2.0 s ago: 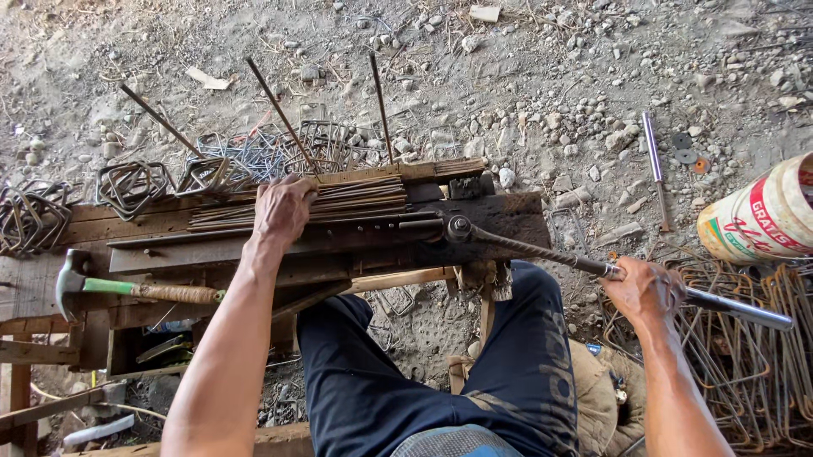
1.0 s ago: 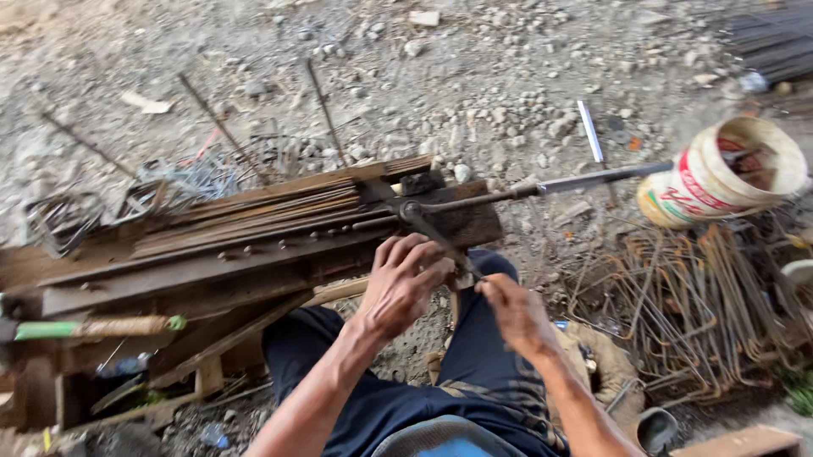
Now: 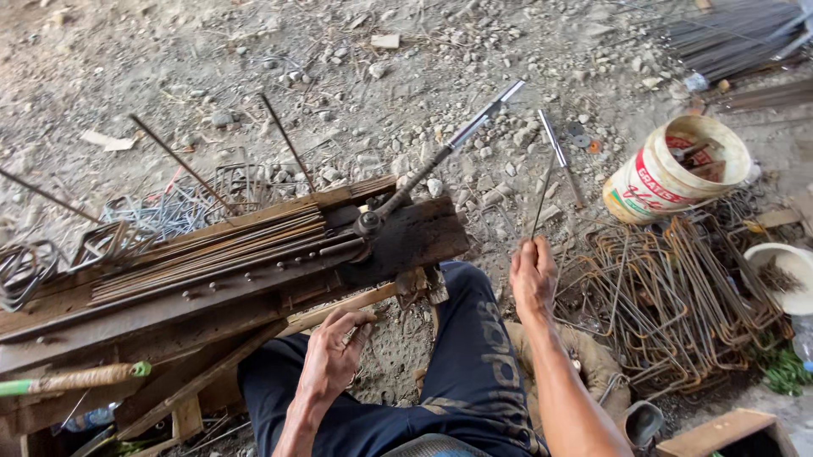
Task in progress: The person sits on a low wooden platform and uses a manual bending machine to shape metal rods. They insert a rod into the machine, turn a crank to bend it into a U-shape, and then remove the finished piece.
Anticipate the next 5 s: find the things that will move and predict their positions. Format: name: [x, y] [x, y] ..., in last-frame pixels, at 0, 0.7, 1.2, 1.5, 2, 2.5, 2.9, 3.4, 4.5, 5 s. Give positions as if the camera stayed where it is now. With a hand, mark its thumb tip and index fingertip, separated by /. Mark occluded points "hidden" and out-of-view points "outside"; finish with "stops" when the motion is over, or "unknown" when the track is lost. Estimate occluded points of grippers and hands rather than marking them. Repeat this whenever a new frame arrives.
thin steel rod: [540, 209] [399, 267] [351, 284] [315, 252] [311, 252] [307, 249] [296, 251] stops
left hand: [373, 325]/[379, 320] [349, 297]/[349, 281] [291, 304]/[301, 298] [266, 272]/[265, 266] [265, 268]/[259, 258] [266, 267]/[259, 257] [267, 263]/[259, 255] [267, 265]/[259, 256] [268, 265]/[259, 260] [269, 267]/[258, 263]
right hand: [525, 242]/[513, 248] [435, 277]/[430, 284] [410, 272]/[409, 270] [381, 234]/[382, 238] [386, 228]/[386, 228] [380, 232]/[381, 228] [376, 230]/[379, 229] [378, 231]/[382, 229] [455, 148]/[448, 136] [479, 142]/[463, 134]

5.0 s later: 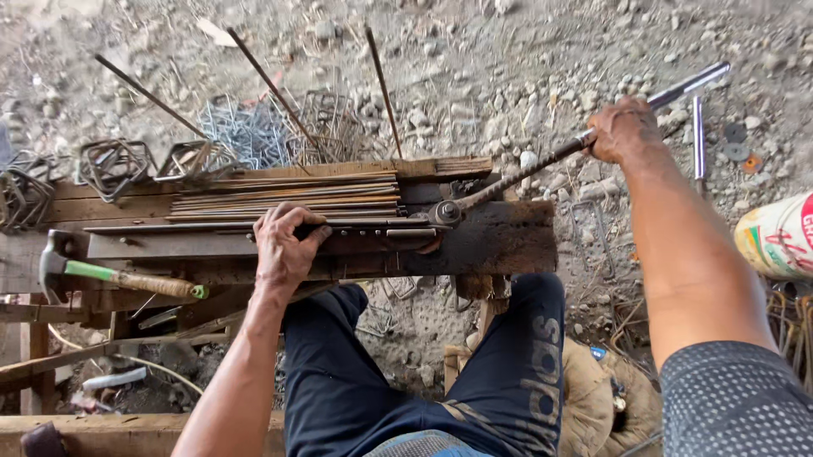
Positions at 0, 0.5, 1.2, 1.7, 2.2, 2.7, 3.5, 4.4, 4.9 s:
bending lever with chrome handle: [589, 137] [629, 226] [623, 391] [637, 327] [638, 269] [572, 237] stops
thin steel rod: [356, 225] [355, 223] [355, 223] [356, 221] [352, 228] [431, 233] [535, 234] [452, 225] [461, 229]
left hand: [330, 231]/[320, 223] [329, 229]/[321, 221] [329, 229]/[322, 220] [316, 227]/[321, 227] [316, 232]/[313, 236] [427, 280]/[434, 276] [332, 282]/[352, 271] [383, 244]/[384, 228] [384, 245]/[386, 229]
right hand: [610, 139]/[593, 122] [629, 218]/[642, 220] [608, 355]/[621, 366] [634, 319]/[660, 287] [610, 267]/[648, 226] [446, 326]/[440, 300] [570, 280]/[565, 271] [533, 226]/[529, 227] [540, 225]/[534, 220]

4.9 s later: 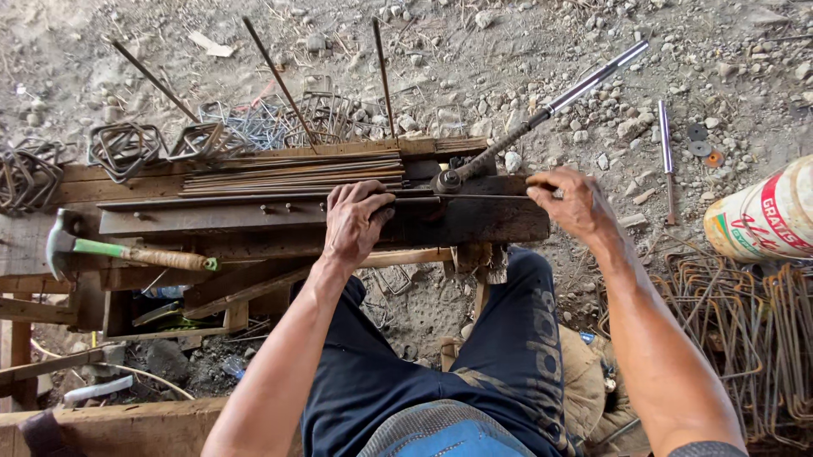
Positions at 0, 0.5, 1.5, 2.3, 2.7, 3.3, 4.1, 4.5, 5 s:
bending lever with chrome handle: [545, 113] [542, 118] [580, 146] [617, 277] [620, 272] [619, 250] [620, 246] [623, 248] [563, 118]
thin steel rod: [464, 196] [470, 198] [455, 208] [448, 266] [445, 273] [447, 269] [449, 264] [399, 273] [420, 256]
left hand: [393, 213]/[394, 199] [392, 215]/[392, 202] [393, 217]/[391, 205] [456, 325]/[464, 308] [449, 347]/[454, 337] [462, 346]/[465, 334] [456, 309]/[462, 293] [410, 365]/[419, 342] [449, 353]/[451, 335]
right hand: [534, 189]/[529, 186] [541, 143]/[523, 123] [585, 159]/[583, 156] [595, 276]/[612, 282] [596, 274]/[618, 288] [598, 245]/[613, 252] [592, 245]/[611, 250] [590, 245]/[604, 243] [502, 273]/[502, 253]

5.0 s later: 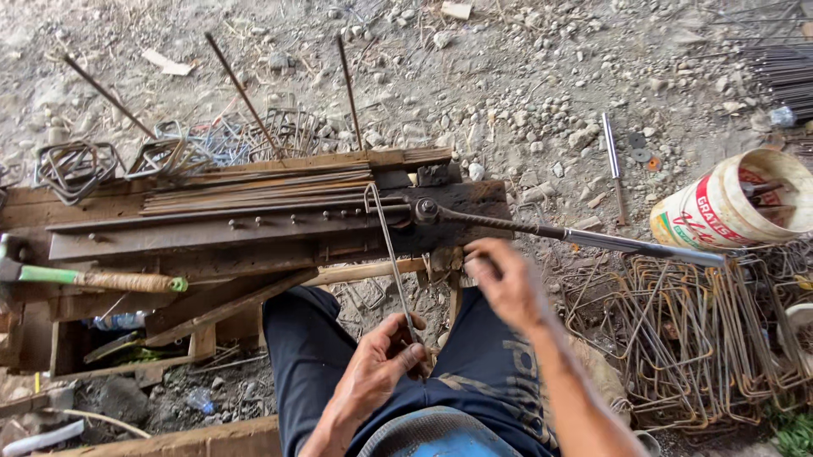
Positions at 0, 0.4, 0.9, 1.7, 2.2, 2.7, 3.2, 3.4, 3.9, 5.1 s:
thin steel rod: [391, 254] [388, 223] [404, 193] [408, 193] [403, 200] [405, 190] [413, 175] [407, 186] [407, 210] [406, 202]
left hand: [424, 346]/[425, 328] [438, 326]/[443, 317] [352, 209]/[355, 192] [362, 194]/[374, 193] [361, 192]/[369, 199] [362, 198]/[368, 194] [362, 227]/[362, 201] [364, 241]/[361, 212] [372, 262]/[366, 231] [377, 253]/[361, 203]
right hand: [469, 266]/[468, 249] [411, 280]/[407, 274] [455, 195]/[446, 194] [447, 196]/[457, 206] [443, 202]/[455, 217] [443, 190]/[460, 201] [458, 180]/[462, 184] [458, 190]/[460, 197] [455, 198]/[458, 208] [442, 196]/[444, 203]

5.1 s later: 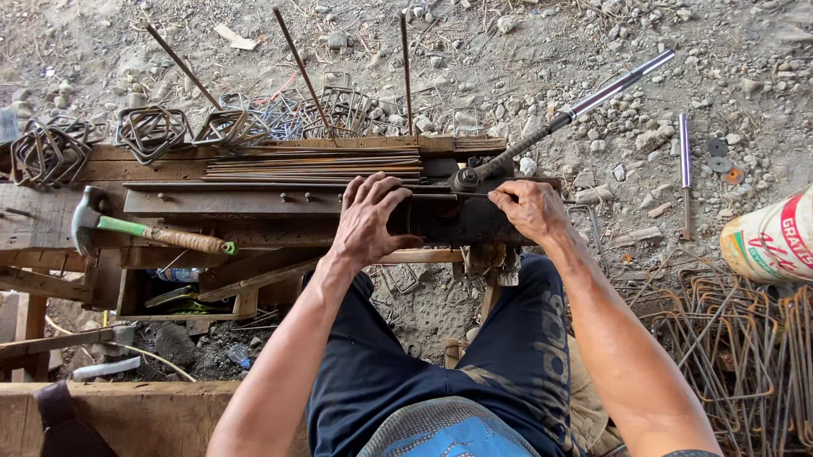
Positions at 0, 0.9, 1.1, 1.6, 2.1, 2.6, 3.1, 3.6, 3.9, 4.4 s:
bending lever with chrome handle: [567, 117] [557, 121] [566, 123] [583, 130] [621, 178] [628, 289] [637, 287] [636, 259] stops
thin steel rod: [455, 194] [460, 195] [462, 198] [470, 199] [477, 214] [457, 233] [458, 234] [462, 230] stops
left hand: [421, 244]/[410, 192] [419, 250]/[408, 195] [417, 249]/[407, 193] [416, 251]/[406, 196] [418, 248]/[409, 192] [418, 253]/[406, 192] [433, 286]/[437, 276] [472, 280]/[468, 298] [472, 284]/[469, 294] [469, 256]/[478, 253]
right hand: [493, 192]/[494, 200] [549, 151]/[533, 133] [560, 148]/[542, 131] [586, 107]/[581, 108] [601, 189]/[629, 189] [613, 284]/[629, 293] [620, 280]/[635, 293] [610, 259]/[634, 270] [614, 260]/[635, 270] [620, 254]/[634, 266]

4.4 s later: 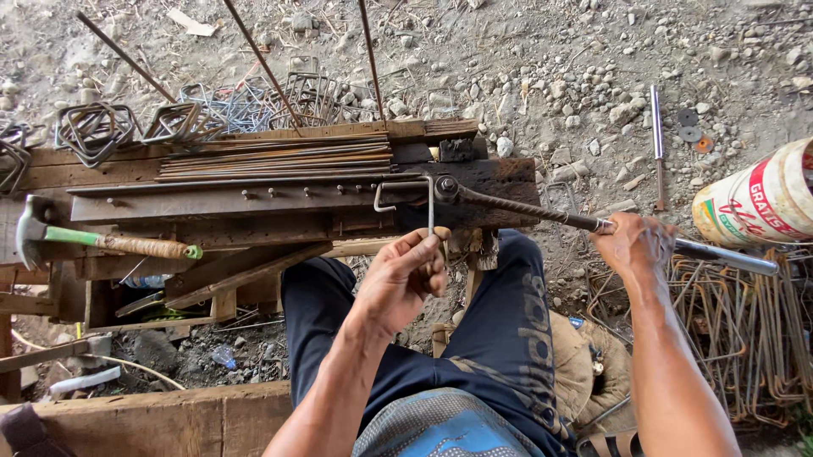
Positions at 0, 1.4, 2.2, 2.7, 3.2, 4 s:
bending lever with chrome handle: [607, 227] [601, 229] [561, 133] [561, 133] [561, 133] [549, 107]
thin steel rod: [431, 209] [405, 219] [460, 221] [411, 213] [404, 197] [418, 229]
left hand: [436, 242]/[445, 238] [428, 309]/[430, 295] [411, 316]/[417, 303] [324, 240]/[336, 238] [354, 199]/[360, 198] [364, 235]/[365, 230]
right hand: [591, 229]/[605, 240] [572, 234]/[592, 204] [452, 253]/[443, 255] [428, 192]/[414, 214] [430, 180]/[427, 205] [538, 134]/[525, 124]

